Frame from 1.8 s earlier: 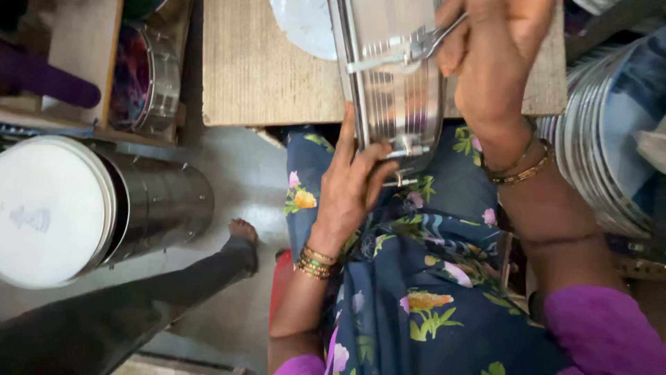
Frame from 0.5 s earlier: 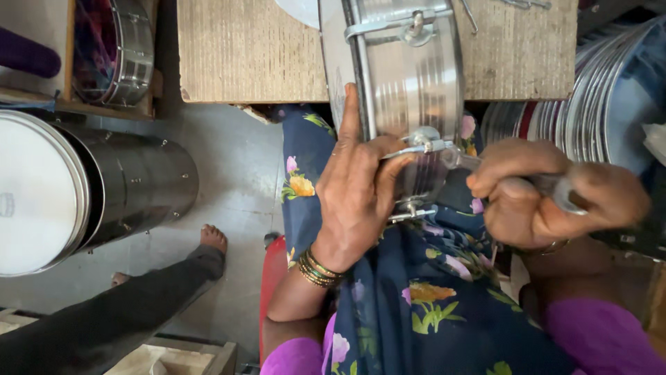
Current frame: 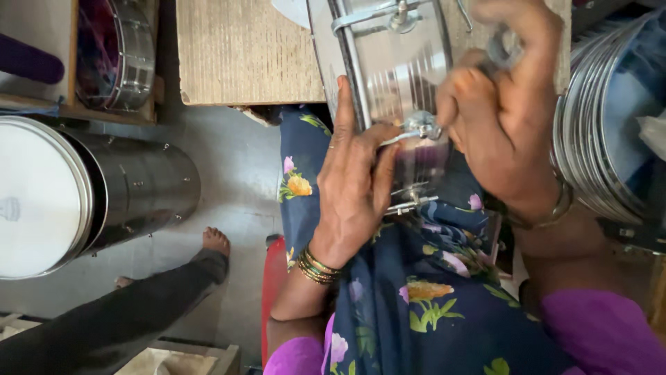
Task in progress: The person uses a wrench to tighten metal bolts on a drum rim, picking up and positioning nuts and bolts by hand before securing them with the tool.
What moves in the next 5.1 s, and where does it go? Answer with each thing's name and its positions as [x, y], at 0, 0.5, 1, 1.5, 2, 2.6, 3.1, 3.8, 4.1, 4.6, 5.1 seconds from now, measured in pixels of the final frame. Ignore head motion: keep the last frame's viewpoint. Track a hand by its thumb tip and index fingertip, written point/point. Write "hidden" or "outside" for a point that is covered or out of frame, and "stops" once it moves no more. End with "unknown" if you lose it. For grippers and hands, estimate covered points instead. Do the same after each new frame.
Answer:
shallow steel drum with white head: [385, 89] [367, 74] [367, 69] [369, 75] [377, 76] [382, 78] [378, 78] [388, 69] [380, 69] [375, 65] [366, 90]
steel open-ended wrench: [473, 83] [419, 53] [485, 127] [462, 162] [479, 78] [477, 131] [428, 65] [519, 81] [470, 63] [421, 47] [509, 107]
left hand: [392, 143]/[387, 130] [400, 189]/[378, 171] [381, 160]/[370, 158] [380, 146]/[365, 147] [392, 129]/[373, 120] [393, 120]/[372, 111] [394, 120]/[374, 111] [383, 160]/[372, 158] [383, 163]/[369, 159] [382, 159]/[370, 159] [367, 143]/[356, 136]
right hand: [462, 80]/[483, 34] [409, 1]/[404, 11] [485, 114]/[527, 85] [457, 158]/[483, 151] [470, 86]/[507, 20] [461, 128]/[470, 121] [419, 28]/[400, 18] [502, 78]/[580, 51] [462, 61]/[512, 25] outside/[418, 44] [500, 111]/[574, 45]

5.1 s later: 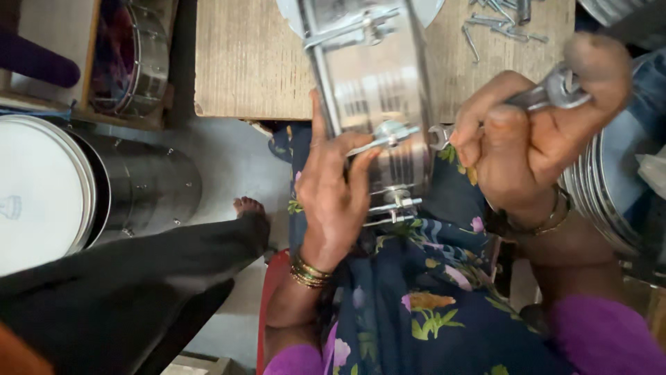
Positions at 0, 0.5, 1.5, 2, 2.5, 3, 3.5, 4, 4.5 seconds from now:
shallow steel drum with white head: [369, 92] [393, 95] [389, 85] [390, 89] [394, 83] [405, 90] [417, 85] [419, 85] [428, 79]
steel open-ended wrench: [512, 107] [514, 152] [470, 111] [426, 66] [467, 64] [536, 125] [519, 127] [484, 77] [538, 92]
left hand: [370, 145]/[359, 137] [402, 139]/[393, 133] [400, 129]/[389, 123] [398, 142]/[387, 120] [404, 177]/[378, 170] [408, 118]/[392, 109] [422, 114]/[408, 106] [428, 111]/[416, 101] [436, 104]/[425, 91]
right hand: [502, 111]/[576, 47] [489, 158]/[507, 140] [456, 101]/[484, 67] [408, 19]/[413, 64] [504, 12]/[493, 22] [516, 133]/[630, 84] [519, 126]/[563, 108] [505, 23]/[494, 47] [526, 83]/[552, 66]

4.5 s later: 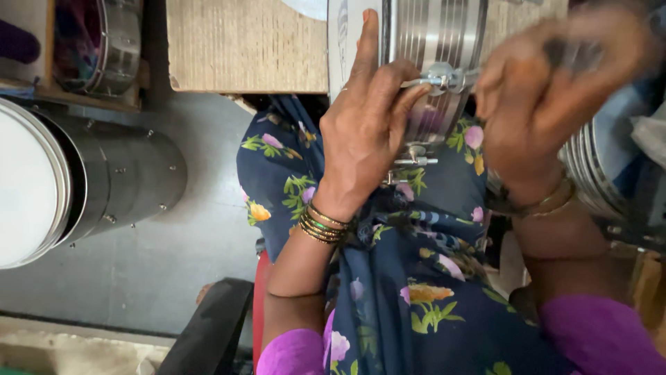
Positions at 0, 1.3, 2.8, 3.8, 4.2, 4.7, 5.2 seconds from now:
shallow steel drum with white head: [408, 57] [393, 67] outside [398, 39] [396, 44] [417, 45] [403, 38]
steel open-ended wrench: [526, 65] [457, 26] [552, 45] [484, 83] [516, 77] [504, 159] [502, 21]
left hand: [418, 83]/[406, 70] [409, 60]/[395, 54] [405, 35]/[401, 15] [400, 19]/outside [384, 5]/outside outside outside
right hand: [511, 56]/[539, 34] [480, 5]/[476, 21] [571, 45]/outside [468, 78]/[483, 63] [503, 61]/[535, 24] [487, 173]/[534, 186] [505, 1]/outside

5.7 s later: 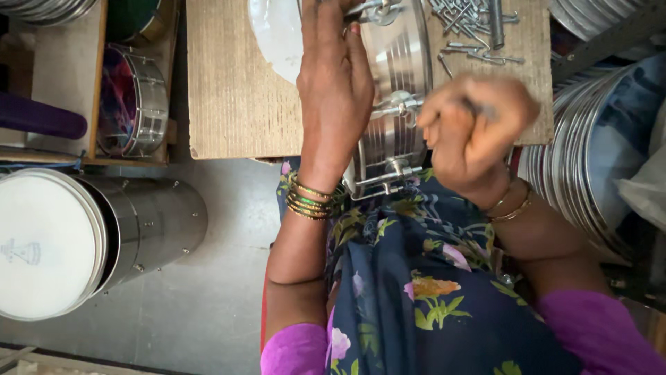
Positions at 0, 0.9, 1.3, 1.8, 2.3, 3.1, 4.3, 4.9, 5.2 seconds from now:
shallow steel drum with white head: [377, 83] [367, 70] [361, 82] [360, 82] [356, 82] [365, 69] [357, 105] [352, 95] [358, 88]
steel open-ended wrench: [458, 108] [491, 54] [476, 124] [438, 130] [431, 134] [442, 36] [449, 175] [441, 82] [438, 51]
left hand: [349, 26]/[348, 2] [354, 133]/[346, 124] [363, 128]/[351, 117] [370, 129]/[358, 117] [368, 124]/[357, 113] [386, 157]/[379, 146] [374, 138]/[354, 126] [374, 130]/[359, 119] [358, 106]/[349, 95]
right hand: [455, 106]/[476, 81] [511, 38]/[536, 1] [482, 121]/[535, 79] [422, 119]/[444, 105] [430, 127]/[451, 114] [448, 15]/outside [470, 198]/[474, 187] [436, 65]/[458, 43] [453, 25]/outside

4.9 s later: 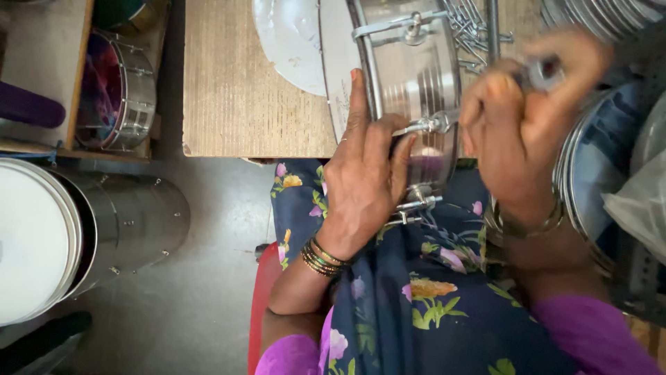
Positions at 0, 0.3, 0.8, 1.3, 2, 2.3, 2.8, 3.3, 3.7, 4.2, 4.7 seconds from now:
shallow steel drum with white head: [393, 96] [400, 89] [394, 85] [399, 85] [380, 83] [375, 80] [396, 100] [385, 88] [387, 81] [391, 104] [397, 103]
steel open-ended wrench: [497, 94] [493, 62] [472, 163] [463, 99] [467, 160] [451, 111] [453, 77] [520, 47] [496, 150] [475, 199] [480, 157]
left hand: [411, 134]/[398, 121] [396, 107]/[390, 95] [380, 58]/[371, 50] [390, 61]/[381, 45] [397, 151]/[385, 140] [392, 142]/[380, 136] [391, 134]/[379, 121] [406, 158]/[394, 153] [409, 151]/[393, 144] [412, 176]/[395, 164] [418, 173]/[403, 168]
right hand: [496, 76]/[524, 56] [515, 37]/outside [463, 154]/[490, 157] [461, 79]/[474, 60] [459, 153]/[483, 157] [444, 99]/[458, 82] [445, 55]/[458, 30] [550, 27]/[592, 6] [492, 144]/[524, 140] [463, 216]/[497, 208] [488, 120]/[486, 138]

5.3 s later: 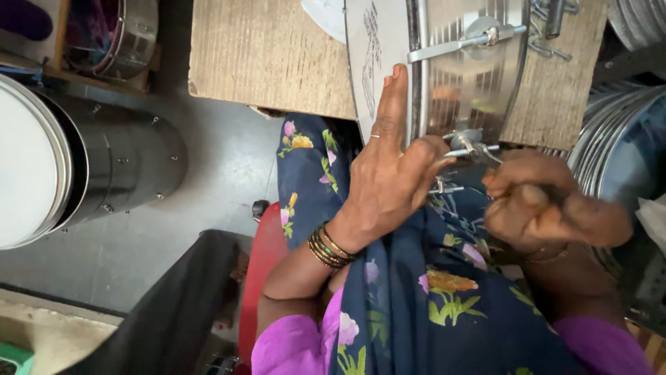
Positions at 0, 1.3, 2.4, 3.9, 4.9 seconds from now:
shallow steel drum with white head: [437, 71] [427, 68] [467, 66] [462, 60] [458, 92]
steel open-ended wrench: [531, 187] [566, 118] [546, 95] [582, 57] [626, 162]
left hand: [446, 152]/[431, 139] [408, 157]/[397, 157] [468, 148]/[457, 136] [474, 132]/[454, 112] [464, 152]/[449, 141]
right hand: [539, 198]/[551, 191] [594, 110]/[633, 75] [552, 82]/[577, 40] [584, 44]/outside [628, 165]/outside

